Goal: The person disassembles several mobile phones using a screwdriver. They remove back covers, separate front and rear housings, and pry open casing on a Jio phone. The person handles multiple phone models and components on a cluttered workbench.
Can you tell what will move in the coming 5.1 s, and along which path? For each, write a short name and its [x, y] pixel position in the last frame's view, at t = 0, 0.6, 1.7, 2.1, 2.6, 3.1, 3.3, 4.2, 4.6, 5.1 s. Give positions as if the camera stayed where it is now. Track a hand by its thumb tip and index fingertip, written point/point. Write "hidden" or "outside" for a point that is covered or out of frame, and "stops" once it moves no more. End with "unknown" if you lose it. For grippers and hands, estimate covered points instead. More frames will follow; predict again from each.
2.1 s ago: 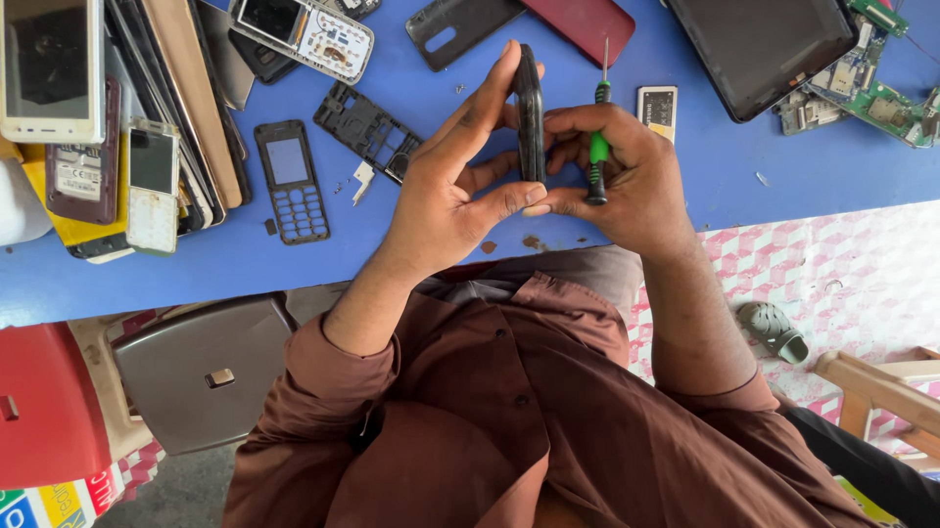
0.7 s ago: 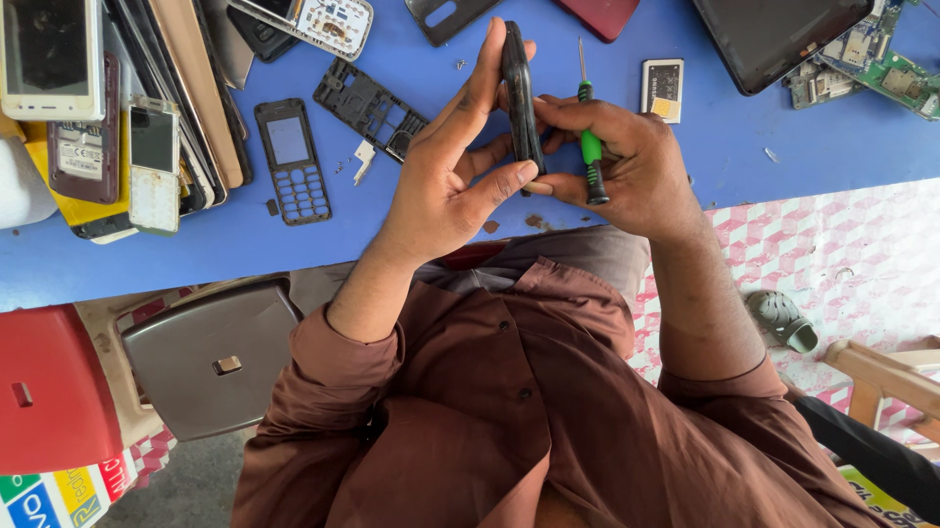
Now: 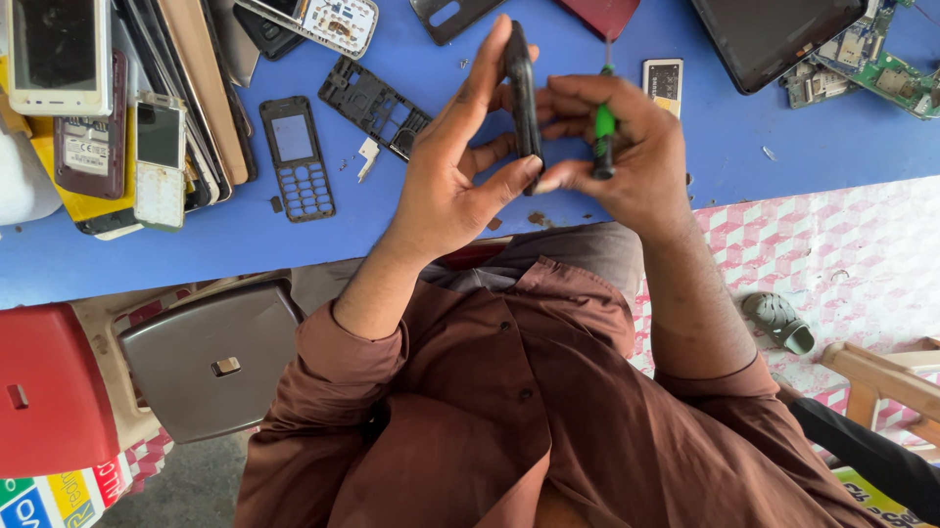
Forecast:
black Jio keypad phone: [523, 101] [525, 103] [514, 109] [495, 102] [450, 135] [448, 153] [450, 150] [460, 158] [448, 143] [459, 147]
black phone back cover: [533, 101] [539, 104] [544, 92] [574, 74] [525, 97] [485, 124] [503, 108] stops
green and black screwdriver: [605, 111] [595, 120] [588, 134] [618, 111] [615, 109] [590, 111] [616, 137] [541, 187] [552, 147] [562, 176]
left hand: [544, 165]/[491, 47] [551, 172]/[499, 60] [534, 163]/[478, 40] [502, 143]/[461, 51] [449, 175]/[424, 88] [441, 186]/[418, 92] [444, 186]/[423, 92] [471, 207]/[405, 81] [456, 190]/[389, 89] [457, 197]/[409, 98]
right hand: [539, 178]/[553, 80] [536, 185]/[543, 85] [542, 159]/[557, 109] [579, 112]/[575, 64] [563, 99]/[584, 55] [549, 92]/[553, 69] [558, 123]/[571, 92] [483, 265]/[487, 174] [493, 198]/[526, 108] [483, 236]/[515, 159]

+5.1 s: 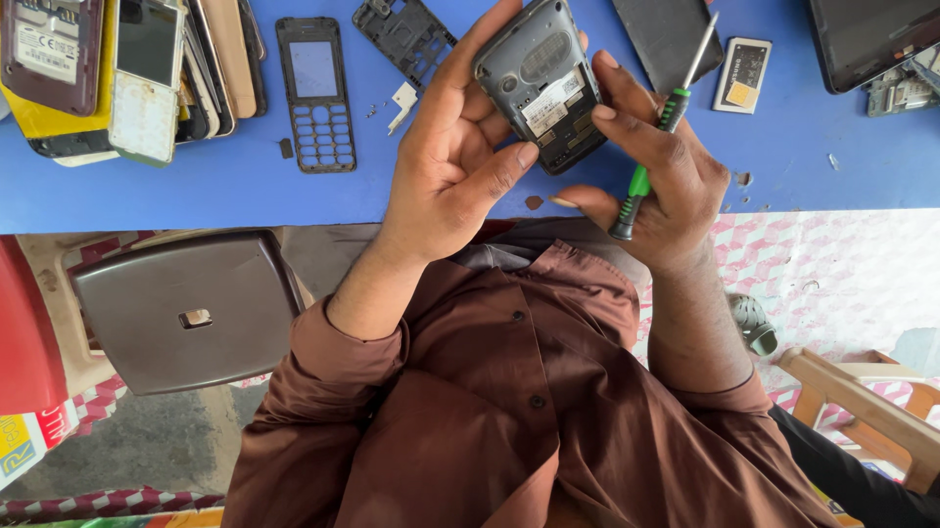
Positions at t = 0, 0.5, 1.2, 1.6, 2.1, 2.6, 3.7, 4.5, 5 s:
black Jio keypad phone: [543, 88] [511, 82] [516, 84] [531, 105] [543, 117] [549, 120] [567, 55] [577, 64] [555, 57]
green and black screwdriver: [656, 141] [738, 132] [723, 149] [684, 169] [672, 167] [675, 168] [698, 117] [719, 147] [689, 172]
left hand: [534, 149]/[496, 16] [505, 129]/[453, 1] [513, 131]/outside [545, 160]/[464, 13] [567, 179]/[494, 12] [565, 181]/[503, 23] [614, 155]/outside [611, 176]/outside [598, 158]/outside
right hand: [546, 198]/[603, 114] [705, 142]/[704, 100] [646, 167]/[687, 121] [559, 214]/[618, 170] [568, 232]/[611, 182] [567, 235]/[615, 200] [636, 159]/[667, 127] [633, 175]/[683, 151] [583, 181]/[631, 173]

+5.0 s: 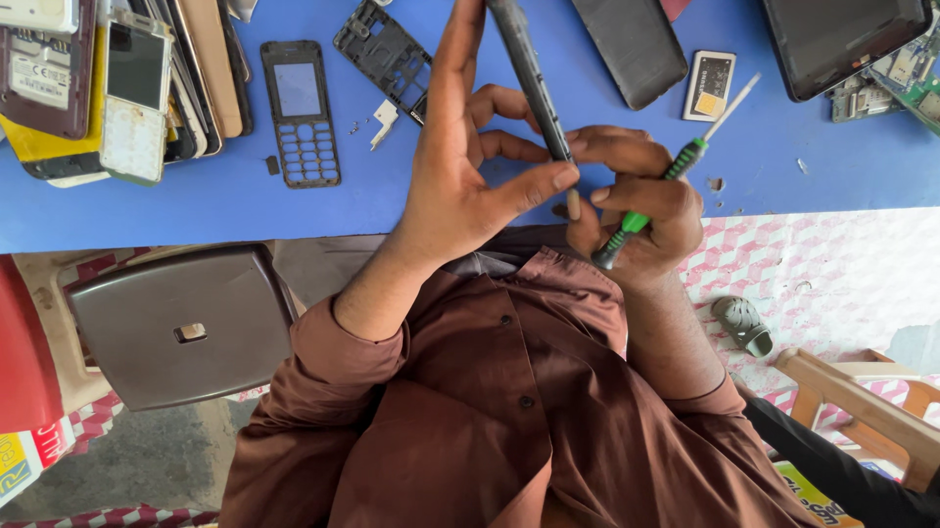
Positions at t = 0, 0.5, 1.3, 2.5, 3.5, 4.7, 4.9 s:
black Jio keypad phone: [532, 78] [528, 86] [554, 93] [510, 100] [509, 106] [518, 106] [519, 106]
green and black screwdriver: [664, 185] [644, 180] [657, 176] [632, 167] [647, 183] [635, 216] [635, 219]
left hand: [576, 173]/[470, 0] [561, 166]/[472, 15] [559, 155]/[481, 17] [537, 168]/[427, 7] [521, 136]/[466, 19] [536, 131]/[483, 21] [535, 131]/[479, 16]
right hand: [564, 195]/[609, 186] [561, 182]/[596, 178] [594, 170]/[623, 171] [571, 166]/[579, 144] [552, 191]/[582, 186] [553, 187]/[580, 196] [551, 190]/[580, 199]

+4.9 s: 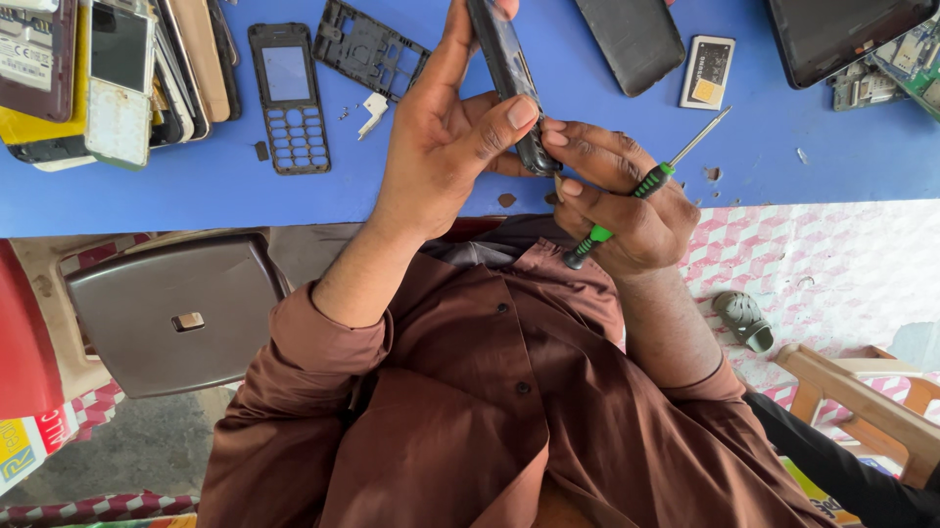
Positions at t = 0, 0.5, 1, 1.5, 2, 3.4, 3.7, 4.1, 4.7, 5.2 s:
green and black screwdriver: [633, 199] [634, 199] [642, 185] [638, 189] [638, 198] [640, 185] [640, 180] [637, 188] [628, 192] [624, 196]
left hand: [531, 108]/outside [525, 115]/outside [526, 118]/outside [541, 120]/outside [547, 125]/outside [552, 151]/outside stops
right hand: [548, 170]/[577, 179] [548, 167]/[577, 175] [548, 172]/[585, 178] [550, 163]/[587, 179] [552, 168]/[584, 183] [556, 157]/[589, 172] stops

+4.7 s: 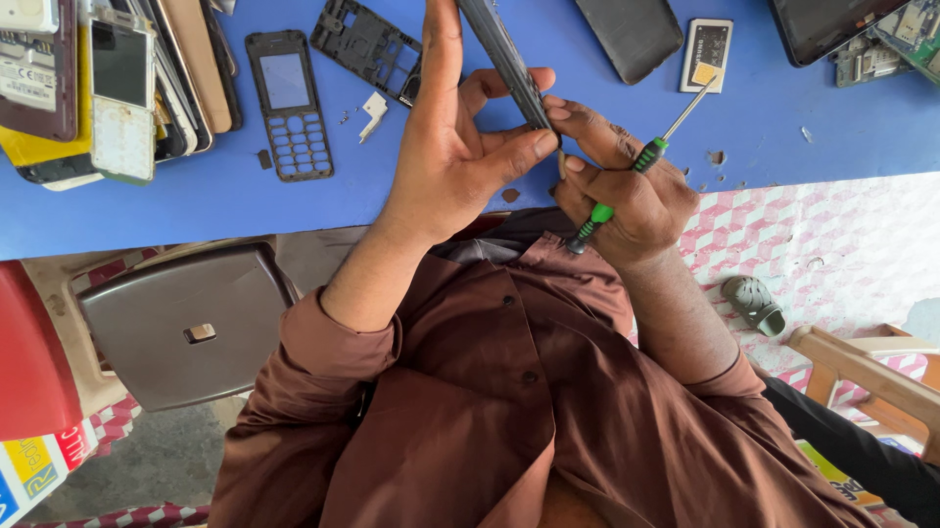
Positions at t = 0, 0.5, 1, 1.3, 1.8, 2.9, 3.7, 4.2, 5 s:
black Jio keypad phone: [507, 59] [507, 56] [478, 64] [466, 58] [477, 63] [496, 79] [510, 80] [497, 71] [486, 66]
green and black screwdriver: [630, 177] [627, 182] [651, 177] [663, 203] [635, 214] [647, 207] [678, 199] [619, 240] [608, 247]
left hand: [552, 135]/outside [553, 135]/outside [532, 144]/outside [515, 140]/outside [498, 128]/outside [483, 142]/outside [503, 139]/outside [494, 123]/outside [484, 121]/outside
right hand: [556, 146]/[584, 164] [558, 141]/[582, 157] [556, 171]/[593, 161] [721, 233]/[624, 150] [661, 211]/[581, 176] [669, 188]/[584, 184] [689, 152]/[598, 174] [629, 218]/[565, 176] [603, 211]/[556, 172]

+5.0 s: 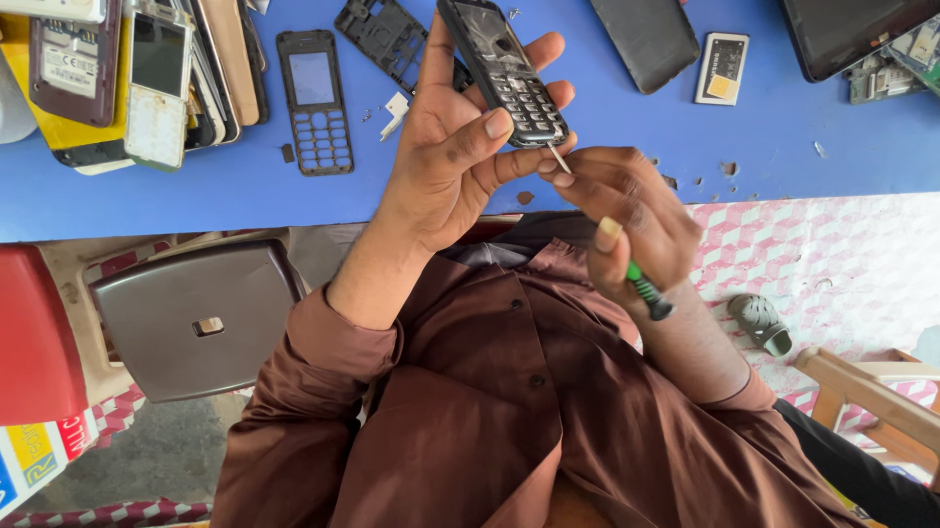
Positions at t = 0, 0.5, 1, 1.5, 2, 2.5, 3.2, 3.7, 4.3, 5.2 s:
black Jio keypad phone: [505, 70] [507, 78] [507, 72] [504, 74] [506, 81] [517, 90] [514, 99] [513, 96] [522, 88] [522, 87]
green and black screwdriver: [617, 246] [648, 236] [632, 248] [582, 249] [632, 241] [595, 242] [643, 269] [632, 265] [610, 257] [635, 249]
left hand: [501, 121]/outside [507, 128]/[459, 1] [506, 119]/[463, 7] [496, 121]/[463, 12] [500, 130]/[461, 8] [505, 145]/[472, 10] [508, 172]/outside [509, 163]/[464, 1] [517, 153]/[466, 4] [530, 163]/outside
right hand: [614, 210]/[568, 173] [659, 191]/[583, 181] [629, 192]/[584, 176] [568, 219]/[556, 180] [635, 223]/[580, 194] [553, 221]/[562, 218] [650, 256]/[606, 238] [625, 226]/[585, 220] [576, 265]/[565, 217] [637, 237]/[584, 224]

